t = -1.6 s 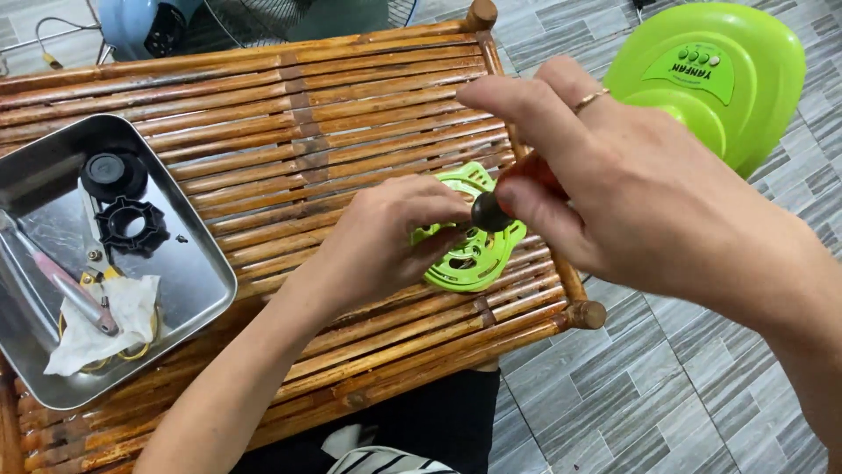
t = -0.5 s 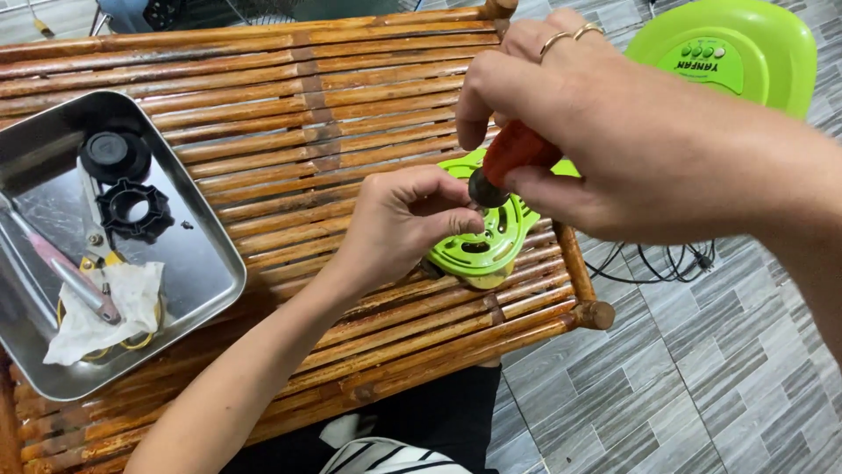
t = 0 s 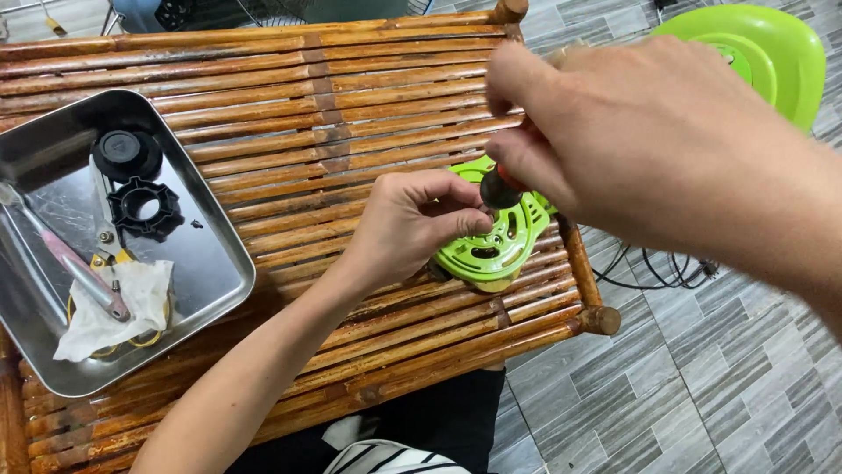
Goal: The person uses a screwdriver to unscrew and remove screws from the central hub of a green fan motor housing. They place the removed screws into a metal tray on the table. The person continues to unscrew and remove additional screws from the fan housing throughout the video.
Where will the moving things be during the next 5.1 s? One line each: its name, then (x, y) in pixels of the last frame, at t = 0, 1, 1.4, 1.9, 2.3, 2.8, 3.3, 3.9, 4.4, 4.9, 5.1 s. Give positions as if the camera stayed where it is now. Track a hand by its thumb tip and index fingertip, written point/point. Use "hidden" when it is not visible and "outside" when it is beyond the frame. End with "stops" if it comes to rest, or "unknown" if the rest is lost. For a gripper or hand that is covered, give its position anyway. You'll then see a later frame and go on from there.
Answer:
red and black screwdriver: (503, 184) (507, 186) (504, 172) (509, 142) (531, 155) (499, 156) (523, 153) (544, 188) (530, 208) (534, 213) (534, 206)
green stand fan with motor housing: (489, 232) (486, 235) (480, 235) (479, 239) (483, 242) (487, 248) (488, 250) (490, 259) (491, 278) (483, 281) (479, 274)
small metal screw: (491, 222) hidden hidden hidden hidden hidden (447, 242) hidden hidden hidden hidden
left hand: (490, 226)/(491, 211) (488, 231)/(491, 217) (491, 234)/(484, 223) (484, 237)/(468, 219) (486, 237)/(481, 230) (498, 250)/(454, 235) (443, 251)/(462, 239) (453, 275)/(446, 274) (456, 317)/(456, 309) (431, 311)/(424, 311) (279, 311)/(272, 289)
right hand: (499, 130)/(538, 101) (509, 112)/(573, 120) (481, 131)/(567, 120) (459, 176)/(546, 127) (478, 205)/(500, 62) (507, 175)/(482, 130) (551, 105)/(568, 67) (559, 143)/(564, 120) (544, 163)/(545, 133) (546, 167)/(554, 131) (546, 157)/(556, 125)

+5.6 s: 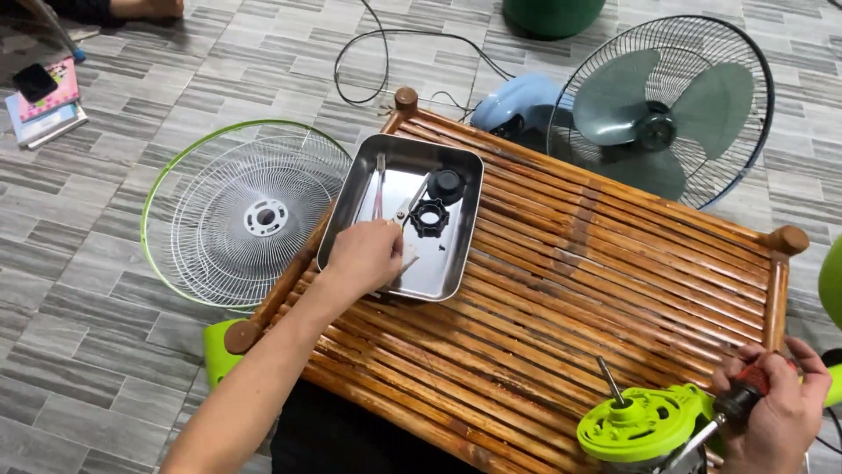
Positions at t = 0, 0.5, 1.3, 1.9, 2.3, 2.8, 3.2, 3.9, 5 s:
red and black screwdriver: (734, 402) (743, 411) (794, 390) outside outside outside outside outside outside
green stand fan with motor housing: (638, 427) (645, 430) (688, 376) (664, 360) (661, 424) (679, 425) (705, 431) (725, 444) (736, 466)
left hand: (393, 256)/(389, 257) (574, 471)/(585, 408) (703, 426)/(633, 340) (637, 412)/(654, 308) (626, 435)/(705, 369) (643, 467)/(699, 364) (662, 462)/(711, 387) (670, 460)/(741, 416) outside/(752, 424)
right hand: (769, 359)/(801, 343) (775, 371)/(812, 350) outside outside (839, 463)/outside (841, 461)/outside outside outside outside

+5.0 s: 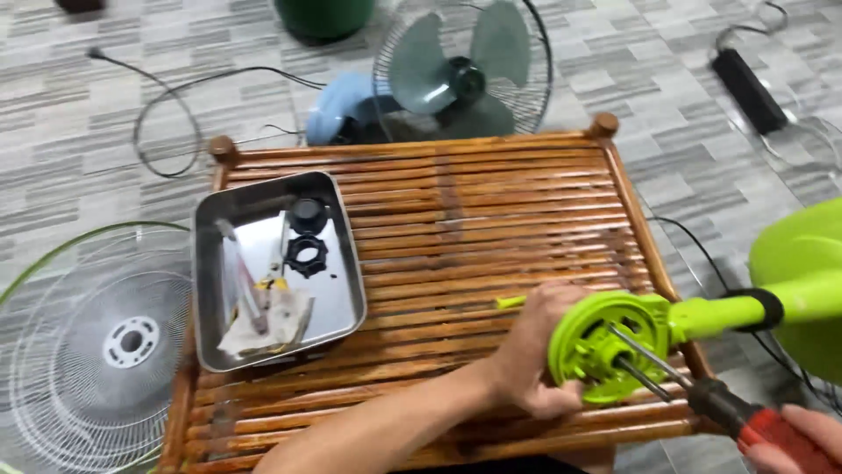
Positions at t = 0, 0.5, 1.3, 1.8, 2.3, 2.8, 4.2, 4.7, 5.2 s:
red and black screwdriver: (721, 406) (726, 367) (715, 365) (740, 378) (732, 385) (734, 384) (735, 348) (718, 339) (720, 321)
green stand fan with motor housing: (610, 345) (614, 348) (610, 334) (615, 334) (615, 337) (620, 337) (612, 334) (608, 329) (605, 328)
small metal screw: (609, 325) (609, 325) (609, 325) (625, 313) (629, 315) (634, 317) (627, 316) (623, 311) (621, 311)
left hand: (583, 387)/(605, 304) (594, 399)/(599, 308) (607, 391)/(606, 292) (607, 394)/(608, 295) (610, 395)/(612, 296) (608, 394)/(615, 299) (610, 394)/(609, 296) (605, 384)/(608, 289) (601, 382)/(604, 289)
right hand: (785, 421)/(759, 427) (796, 369)/(762, 385) (756, 427)/(755, 397) (775, 422)/(807, 396) (754, 425)/(788, 402) (765, 437)/(786, 410) (735, 402)/(827, 290) (746, 342)/(810, 307) (725, 341)/(807, 274)

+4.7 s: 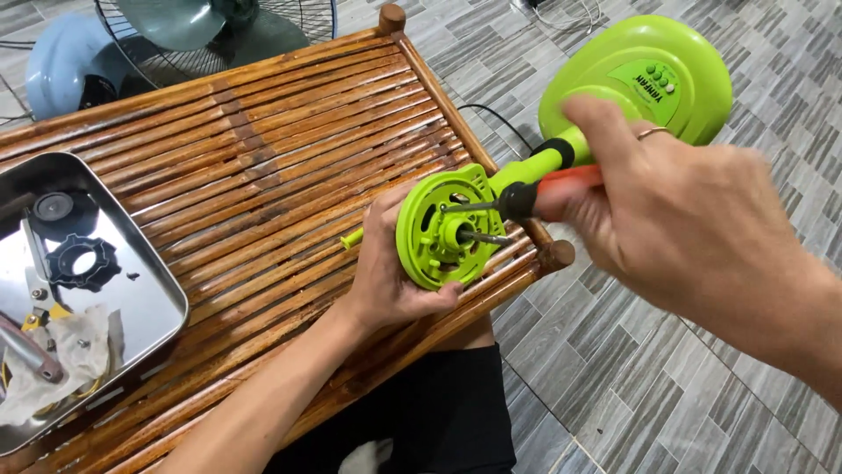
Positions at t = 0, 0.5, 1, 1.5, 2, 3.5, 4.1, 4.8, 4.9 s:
red and black screwdriver: (524, 200) (520, 183) (521, 190) (533, 214) (532, 200) (536, 193) (556, 204) (587, 196) (628, 172)
right hand: (543, 194)/(580, 141) (526, 200)/(572, 111) (538, 181)/(574, 119) (563, 207)/(594, 134) (592, 212)/(576, 137) (565, 254)/(583, 129) (584, 206)/(606, 146) (658, 224)/(678, 154) (708, 203)/(749, 112)

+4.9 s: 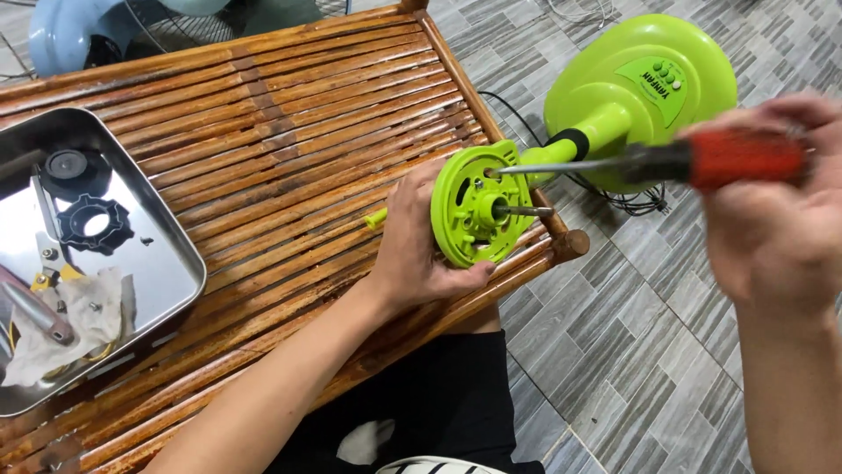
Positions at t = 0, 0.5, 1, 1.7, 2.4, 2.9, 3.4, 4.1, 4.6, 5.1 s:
red and black screwdriver: (658, 163) (686, 198) hidden hidden (714, 189) (609, 194) (594, 181) (594, 165) (586, 191) (623, 215)
small metal screw: (479, 183) (479, 183) (479, 183) (479, 183) (479, 183) (495, 186) (499, 173) (486, 182) (482, 191) (493, 191)
left hand: (496, 261)/(464, 174) (496, 266)/(466, 179) (507, 267)/(473, 178) (501, 267)/(470, 172) (502, 268)/(467, 171) (506, 275)/(475, 176) stops
right hand: (736, 196)/(787, 107) (504, 162)/(519, 168) (515, 180)/(535, 178) (500, 177)/(516, 178) (754, 197)/(765, 215) (839, 172)/(737, 203) (784, 220)/(651, 229) (628, 162)/(640, 120) (606, 210)/(616, 218) (678, 267)/(696, 257)

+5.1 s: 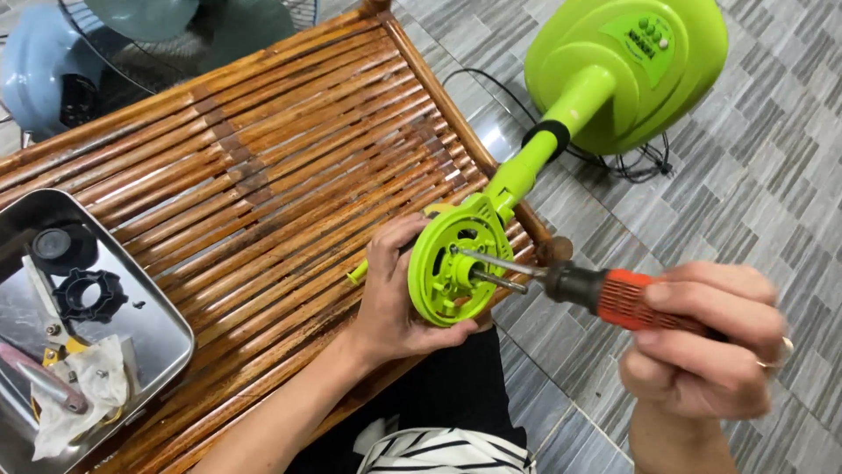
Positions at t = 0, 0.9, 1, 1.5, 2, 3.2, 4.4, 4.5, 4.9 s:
red and black screwdriver: (581, 287) (537, 289) (543, 285) (533, 258) (500, 196) (551, 266) (571, 271) (568, 276) (574, 273)
left hand: (478, 321)/(437, 233) (476, 318)/(438, 230) (477, 320)/(440, 228) (445, 253)/(469, 238) (451, 253)/(441, 241) (393, 234)/(386, 215) (460, 272)/(445, 243) (460, 269)/(447, 246) (460, 262)/(448, 248)
right hand: (630, 357)/(655, 335) (579, 338)/(587, 310) (563, 332)/(605, 287) (537, 318)/(535, 236) (469, 260)/(464, 214) (564, 217)/(563, 192) (738, 264)/(670, 234) (720, 280)/(653, 238) (702, 256)/(641, 232)

